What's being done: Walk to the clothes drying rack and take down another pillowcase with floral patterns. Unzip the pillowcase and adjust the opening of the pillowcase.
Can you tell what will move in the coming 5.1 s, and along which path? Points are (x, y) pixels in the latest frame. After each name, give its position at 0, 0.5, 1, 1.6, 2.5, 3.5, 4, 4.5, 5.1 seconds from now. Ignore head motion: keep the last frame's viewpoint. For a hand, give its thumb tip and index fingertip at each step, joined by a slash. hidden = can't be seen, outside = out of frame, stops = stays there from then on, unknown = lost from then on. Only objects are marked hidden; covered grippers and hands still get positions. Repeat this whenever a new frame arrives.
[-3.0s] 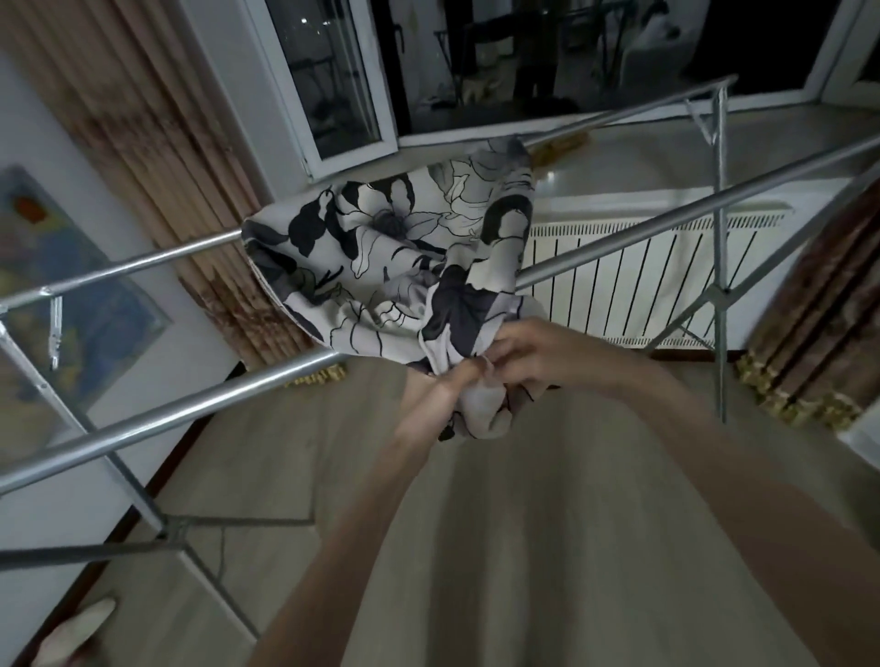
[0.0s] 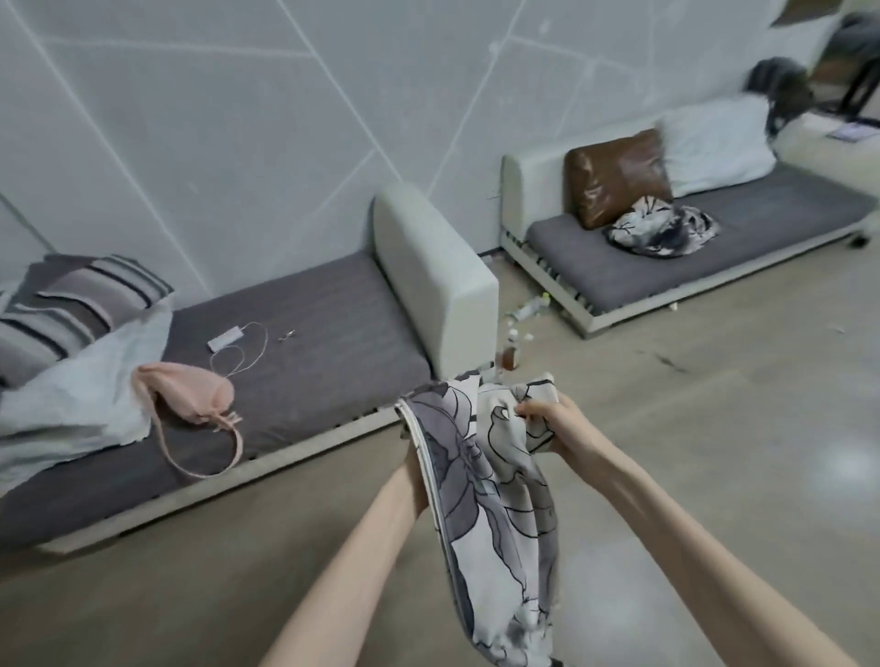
black and white floral pillowcase: (492, 502) (645, 380) (711, 274) (759, 204) (794, 147) (874, 87) outside (849, 77) (841, 70)
right hand: (513, 409)/(513, 403) (699, 319)/(708, 307) (772, 251)/(779, 244) (811, 182)/(820, 173) (861, 135)/(853, 138) outside outside outside (830, 59)/(829, 58)

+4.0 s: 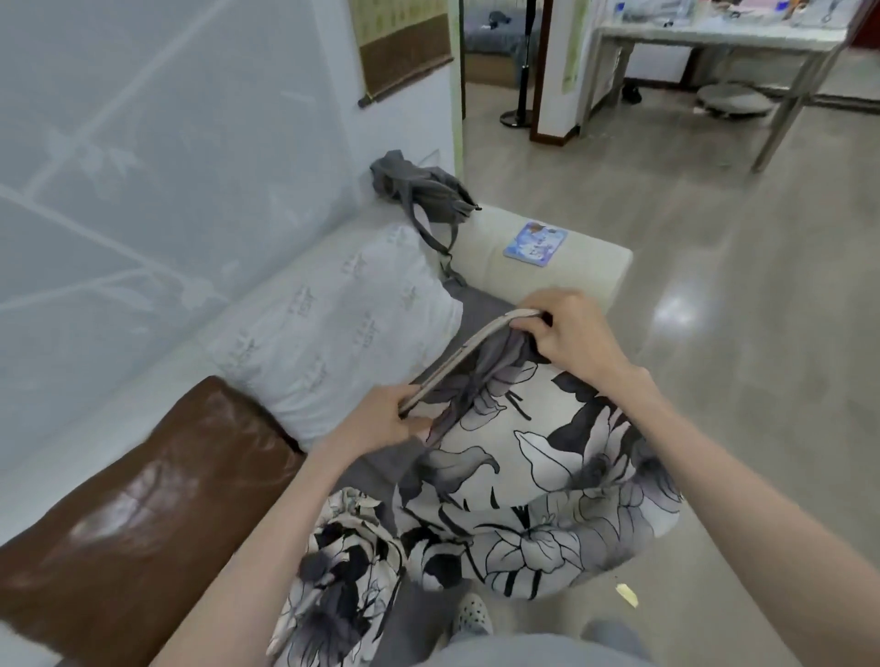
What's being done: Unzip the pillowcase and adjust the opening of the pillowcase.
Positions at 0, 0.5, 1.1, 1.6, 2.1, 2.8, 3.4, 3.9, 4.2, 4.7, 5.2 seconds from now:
black and white floral pillowcase: (529, 468) (473, 339) (444, 344) (409, 348) (326, 374) (307, 357) (407, 259) (389, 296) (390, 293) (399, 292) (388, 295)
left hand: (427, 423)/(426, 416) (367, 344)/(363, 344) (388, 295)/(375, 285) (336, 298)/(342, 291) (214, 337)/(218, 327) (217, 295)/(232, 266) (307, 324)/(319, 310) (345, 304)/(338, 285) (345, 233)/(348, 235) (357, 245)/(352, 247) (349, 268)/(344, 258)
right hand: (517, 320)/(517, 325) (528, 258)/(521, 263) (421, 290)/(417, 292) (349, 287)/(343, 292) (359, 343)/(360, 344) (370, 352)/(374, 345) (331, 290)/(331, 284) (369, 241)/(356, 238) (348, 237)/(338, 235) (359, 232)/(343, 230) (366, 221)/(346, 219)

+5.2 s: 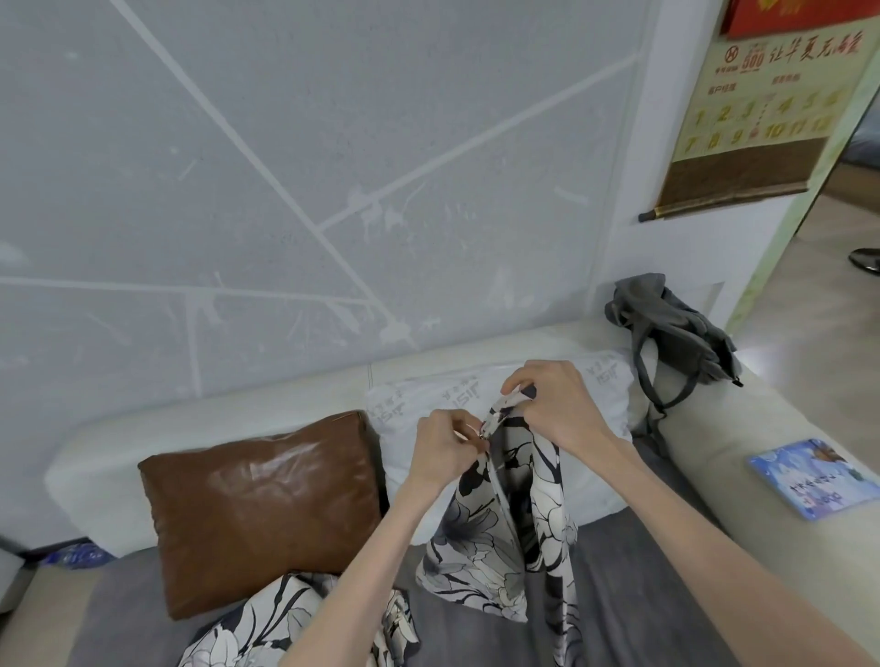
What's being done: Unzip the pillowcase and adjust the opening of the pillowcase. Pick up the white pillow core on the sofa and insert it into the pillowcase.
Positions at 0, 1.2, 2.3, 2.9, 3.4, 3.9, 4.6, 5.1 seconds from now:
black and white floral pillowcase: (502, 516) (422, 549) (432, 483) (518, 555) (530, 555) (403, 513) (399, 505) (422, 513)
left hand: (483, 445)/(483, 433) (425, 454)/(432, 446) (494, 474)/(506, 463) (387, 486)/(402, 475) (447, 482)/(473, 496) (309, 515)/(318, 486) (337, 463)/(346, 466) (406, 482)/(394, 501)
right hand: (527, 412)/(504, 400) (478, 428)/(457, 416) (521, 491)/(512, 469) (567, 484)/(553, 479) (465, 479)/(459, 483) (479, 432)/(483, 445) (480, 448)/(471, 449) (461, 401)/(458, 371)

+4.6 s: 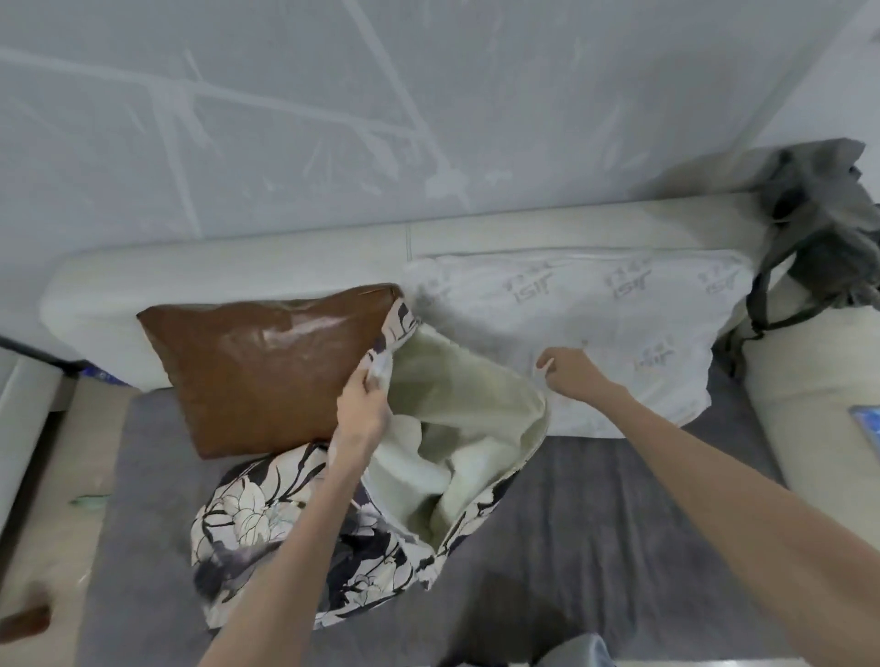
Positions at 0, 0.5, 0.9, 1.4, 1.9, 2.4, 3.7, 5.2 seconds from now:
black and white floral pillowcase: (447, 440) (466, 432) (464, 440) (471, 463) (449, 480) (442, 456) (455, 400) (479, 440)
white pillow core: (577, 337) (577, 337) (579, 356) (625, 367) (687, 423) (636, 485) (626, 445) (638, 466)
left hand: (370, 378)/(381, 380) (450, 393)/(434, 413) (426, 408)/(427, 441) (426, 408)/(411, 433) (449, 402)/(448, 419) (482, 454)/(469, 441) (531, 328)/(526, 322) (536, 486)/(525, 485)
right hand: (555, 376)/(541, 373) (527, 297)/(529, 256) (528, 333)/(538, 324) (614, 329)/(586, 298) (748, 351)/(746, 334) (688, 437)/(688, 415) (520, 384)/(526, 375) (545, 511)/(542, 514)

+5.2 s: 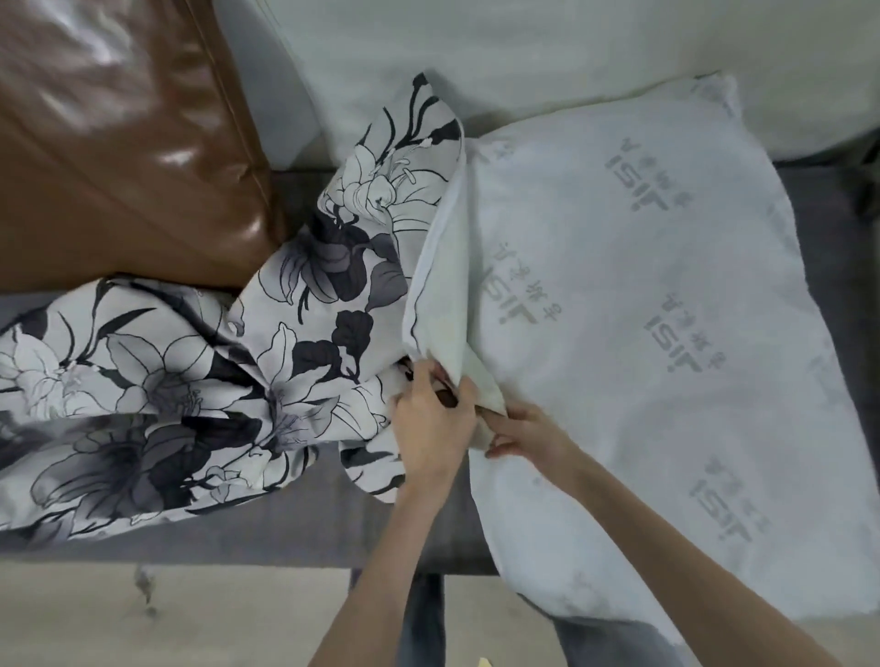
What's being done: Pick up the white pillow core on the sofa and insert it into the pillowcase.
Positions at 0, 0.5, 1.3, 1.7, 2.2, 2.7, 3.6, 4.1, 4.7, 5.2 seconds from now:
black and white floral pillowcase: (371, 289) (386, 313) (350, 350) (341, 379) (366, 407) (351, 348) (370, 289) (372, 250) (392, 270) (400, 309)
white pillow core: (660, 351) (660, 351) (613, 391) (615, 388) (605, 377) (606, 360) (617, 294) (627, 295) (637, 297) (594, 338)
left hand: (467, 377)/(448, 374) (478, 458)/(436, 444) (408, 479)/(374, 471) (361, 523)/(366, 544) (494, 588)/(491, 631) (451, 421)/(434, 436) (444, 228)/(420, 220) (467, 114)/(473, 124) (517, 160)/(505, 146) (483, 394)/(447, 379)
right hand: (478, 418)/(472, 422) (537, 554)/(493, 513) (547, 432)/(533, 408) (587, 406)/(566, 385) (459, 434)/(447, 411) (526, 312)/(509, 288) (497, 149)/(495, 120) (486, 215)/(489, 215) (489, 244)/(484, 220) (692, 368)/(737, 325)

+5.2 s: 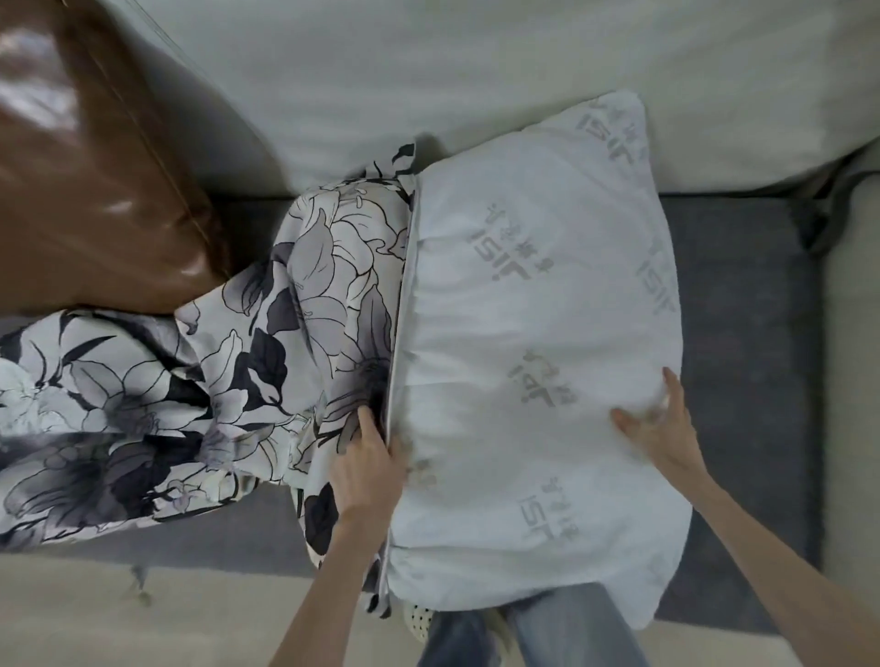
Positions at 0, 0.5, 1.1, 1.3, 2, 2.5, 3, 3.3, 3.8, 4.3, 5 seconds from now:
black and white floral pillowcase: (323, 351) (335, 393) (322, 411) (315, 430) (208, 504) (301, 463) (316, 401) (328, 385) (267, 367) (163, 477) (167, 293)
white pillow core: (529, 371) (552, 399) (535, 413) (524, 440) (424, 613) (496, 463) (523, 405) (514, 411) (443, 413) (305, 492) (220, 550)
left hand: (399, 434)/(370, 416) (449, 495)/(440, 446) (384, 566)/(359, 559) (380, 577)/(361, 561) (335, 630)/(293, 623) (406, 637)/(404, 610) (389, 456)/(376, 420) (408, 373)/(410, 372) (347, 336)/(350, 345) (229, 291)/(209, 261) (177, 369)/(149, 322)
right hand: (610, 411)/(660, 369) (608, 464)/(629, 408) (460, 584)/(430, 556) (446, 571)/(438, 542) (347, 562)/(332, 559) (427, 608)/(415, 592) (600, 386)/(645, 357) (544, 384)/(550, 362) (430, 438)/(441, 440) (327, 573)/(322, 554) (172, 381)/(155, 394)

